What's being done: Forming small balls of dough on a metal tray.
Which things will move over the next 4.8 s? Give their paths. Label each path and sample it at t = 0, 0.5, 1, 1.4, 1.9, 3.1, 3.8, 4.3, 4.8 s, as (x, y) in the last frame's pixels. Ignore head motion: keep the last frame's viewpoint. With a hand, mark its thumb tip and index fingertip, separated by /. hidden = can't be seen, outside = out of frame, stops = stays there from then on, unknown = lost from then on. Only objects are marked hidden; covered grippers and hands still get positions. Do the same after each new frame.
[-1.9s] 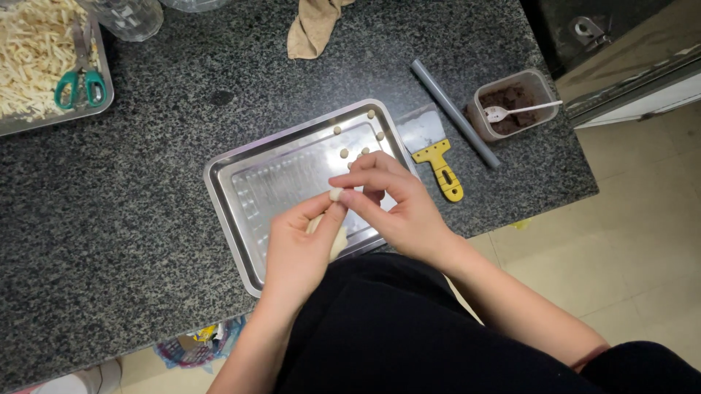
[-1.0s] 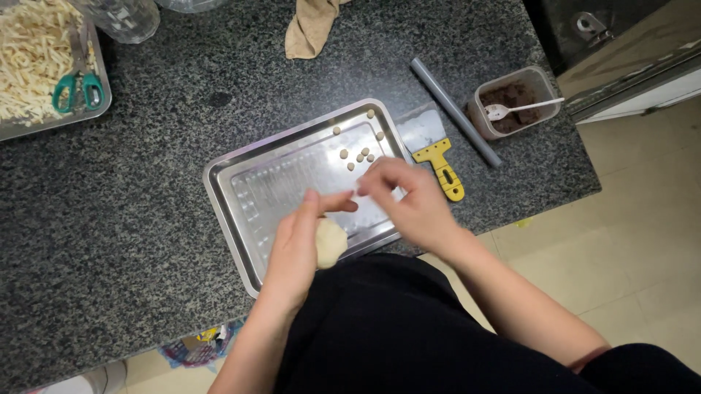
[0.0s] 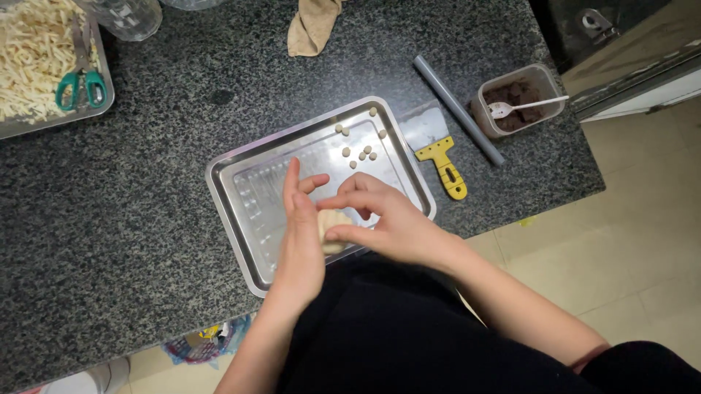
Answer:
large lump of pale dough: (333, 229) (345, 212) (349, 223) (327, 236) (321, 229) (320, 231) (331, 252) (323, 239) (327, 240)
small dough ball: hidden hidden (389, 137) (366, 163) (356, 184) (343, 195) (347, 206) (340, 194) (346, 198)
left hand: (294, 194)/(293, 165) (354, 207)/(365, 223) (371, 222)/(383, 218) (339, 205)/(340, 177) (341, 204)/(337, 185) (337, 199)/(343, 199) (336, 203)/(354, 215) (327, 192)/(337, 206) (333, 197)/(341, 205)
right hand: (329, 236)/(322, 208) (343, 184)/(342, 182) (381, 141)/(384, 133) (354, 172)/(364, 170) (355, 190)/(346, 163) (351, 191)/(339, 189) (356, 203)/(345, 195) (352, 196)/(344, 191) (360, 193)/(349, 193)

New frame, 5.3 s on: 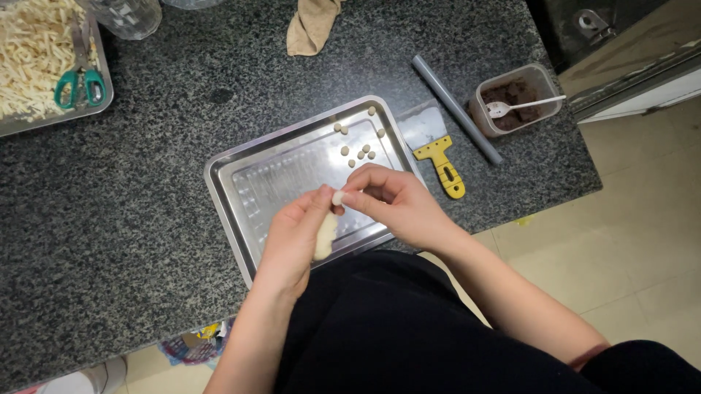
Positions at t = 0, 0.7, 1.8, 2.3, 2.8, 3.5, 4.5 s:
large lump of pale dough: (324, 236) (318, 237) (313, 226) (326, 238) (319, 233) (332, 225) (368, 217)
small dough ball: (337, 198) (341, 198) (337, 192) (331, 193) (306, 173) (273, 146) (273, 146)
left hand: (324, 190)/(339, 199) (333, 203)/(328, 186) (334, 196)/(335, 188) (330, 199)/(341, 196) (318, 182)/(332, 200) (305, 176)/(304, 163) (378, 213)/(390, 225)
right hand: (345, 201)/(342, 199) (354, 197)/(346, 195) (344, 200)/(344, 191) (340, 197)/(334, 197) (368, 167)/(359, 158) (338, 211)/(330, 179) (393, 129)/(393, 133)

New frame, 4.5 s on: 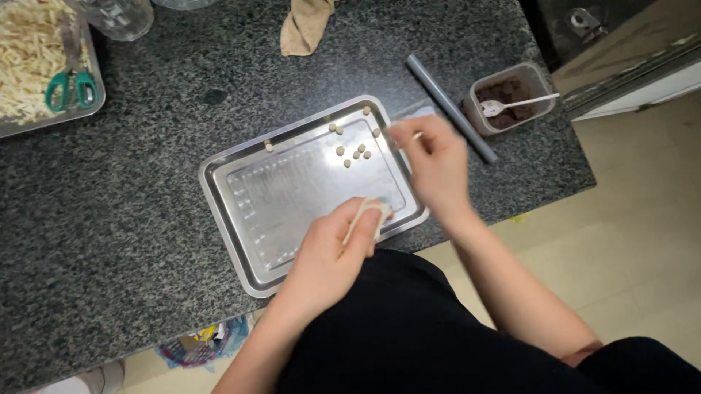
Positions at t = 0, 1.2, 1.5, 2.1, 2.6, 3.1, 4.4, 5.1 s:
large lump of pale dough: (367, 218) (319, 222) (315, 225) (329, 245) (316, 236) (316, 236) (304, 218) (329, 240)
small dough ball: (416, 136) (348, 196) (343, 190) (343, 204) (337, 189) stops
left hand: (377, 213)/(390, 225) (351, 204)/(344, 191) (332, 194)/(338, 198) (328, 192)/(349, 217) (330, 190)/(336, 191) (330, 191)/(335, 187) (341, 200)/(336, 184) (328, 196)/(346, 196)
right hand: (392, 129)/(391, 133) (346, 203)/(343, 187) (345, 201)/(344, 185) (348, 210)/(350, 204) (345, 208)/(343, 187) (345, 208)/(345, 192) (347, 194)/(339, 193) (342, 193)/(342, 193)

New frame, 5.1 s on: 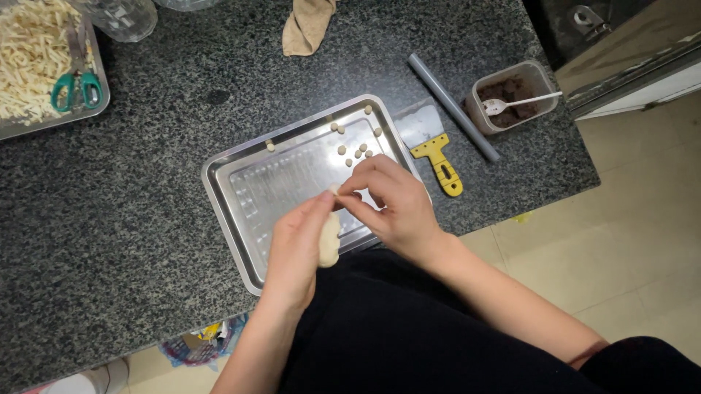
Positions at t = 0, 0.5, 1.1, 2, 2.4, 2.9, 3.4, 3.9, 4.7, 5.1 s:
large lump of pale dough: (329, 241) (315, 234) (323, 244) (322, 242) (317, 235) (335, 239) (372, 232) (319, 231) (306, 228) (302, 219)
small dough ball: (333, 194) (311, 181) (342, 193) (345, 200) (337, 134) stops
small dough ball: hidden hidden hidden hidden hidden hidden (392, 134) (363, 177) (333, 193) (336, 191)
left hand: (327, 197)/(345, 197) (317, 188)/(328, 188) (332, 199)/(344, 197) (312, 193)/(337, 212) (267, 182)/(311, 178) (311, 199)/(351, 214) (380, 235)/(395, 244) (332, 198)/(337, 186) (331, 198)/(326, 186) (332, 201)/(323, 188)
right hand: (340, 194)/(340, 193) (350, 186)/(341, 183) (348, 194)/(331, 183) (336, 209)/(342, 200) (358, 174)/(374, 148) (333, 228)/(330, 217) (392, 142)/(388, 138) (353, 190)/(358, 171) (360, 192)/(344, 185) (347, 201)/(342, 188)

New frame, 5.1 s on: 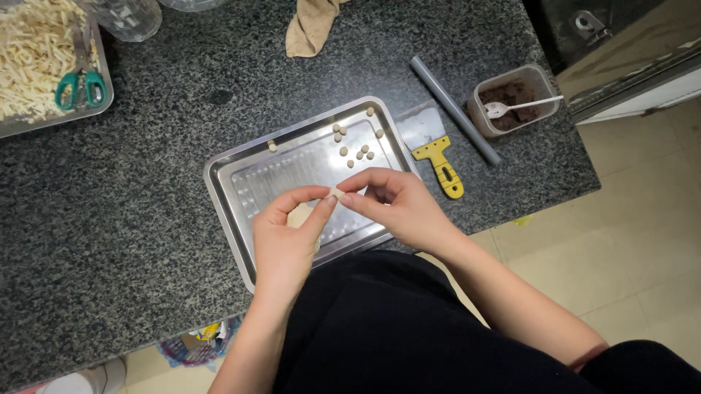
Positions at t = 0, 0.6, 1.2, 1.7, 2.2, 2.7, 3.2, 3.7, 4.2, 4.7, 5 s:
large lump of pale dough: (302, 220) (315, 241) (312, 232) (309, 222) (333, 231) (322, 218) (329, 238) (314, 208) (312, 215) (342, 237) (334, 235)
small dough ball: (336, 193) (336, 198) (337, 184) (343, 188) (345, 183) (347, 175) (345, 193) (343, 183) (345, 189) (339, 183) (326, 185)
left hand: (333, 202)/(323, 189) (327, 198)/(320, 181) (333, 190)/(333, 186) (337, 184)/(329, 170) (332, 179)/(346, 179) (346, 177)/(341, 175) (337, 185)/(344, 175) (352, 194)/(342, 174) (340, 193)/(346, 191) (334, 188)/(359, 189) (330, 186)/(345, 185)
right hand: (348, 203)/(343, 189) (346, 203)/(339, 173) (352, 193)/(344, 187) (355, 190)/(348, 190) (357, 187)/(347, 191) (354, 181)/(343, 170) (355, 197)/(340, 183) (356, 185)/(344, 180) (354, 195)/(347, 191) (346, 186)/(348, 181) (343, 193)/(337, 183)

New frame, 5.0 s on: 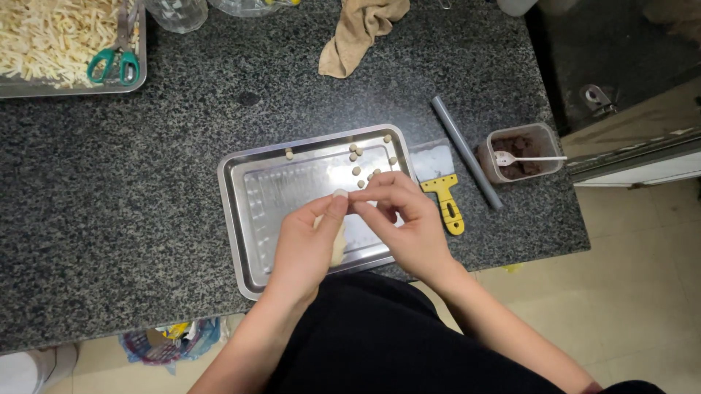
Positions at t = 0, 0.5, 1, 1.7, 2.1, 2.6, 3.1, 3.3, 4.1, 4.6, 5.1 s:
large lump of pale dough: (336, 245) (333, 232) (334, 248) (319, 237) (326, 232) (344, 239) (365, 216) (360, 228) (326, 229) (325, 243) (336, 255)
small dough ball: (341, 195) (353, 200) (359, 197) (360, 172) (361, 160) stops
small dough ball: hidden hidden hidden hidden hidden hidden hidden (399, 157) (363, 202) (354, 205) (355, 218)
left hand: (341, 197)/(353, 200) (353, 205)/(364, 201) (356, 203)/(362, 207) (311, 191)/(332, 191) (283, 181)/(321, 175) (334, 200)/(349, 191) (365, 214)/(372, 234) (369, 225)/(378, 208) (356, 214)/(350, 203) (342, 201)/(345, 202) (345, 200)/(359, 223)
right hand: (353, 206)/(350, 195) (363, 203)/(354, 186) (367, 203)/(352, 187) (396, 174)/(395, 185) (371, 196)/(366, 177) (347, 214)/(348, 206) (371, 171)/(372, 175) (394, 159)/(394, 156) (358, 211)/(360, 186) (359, 210)/(356, 203) (358, 222)/(355, 214)

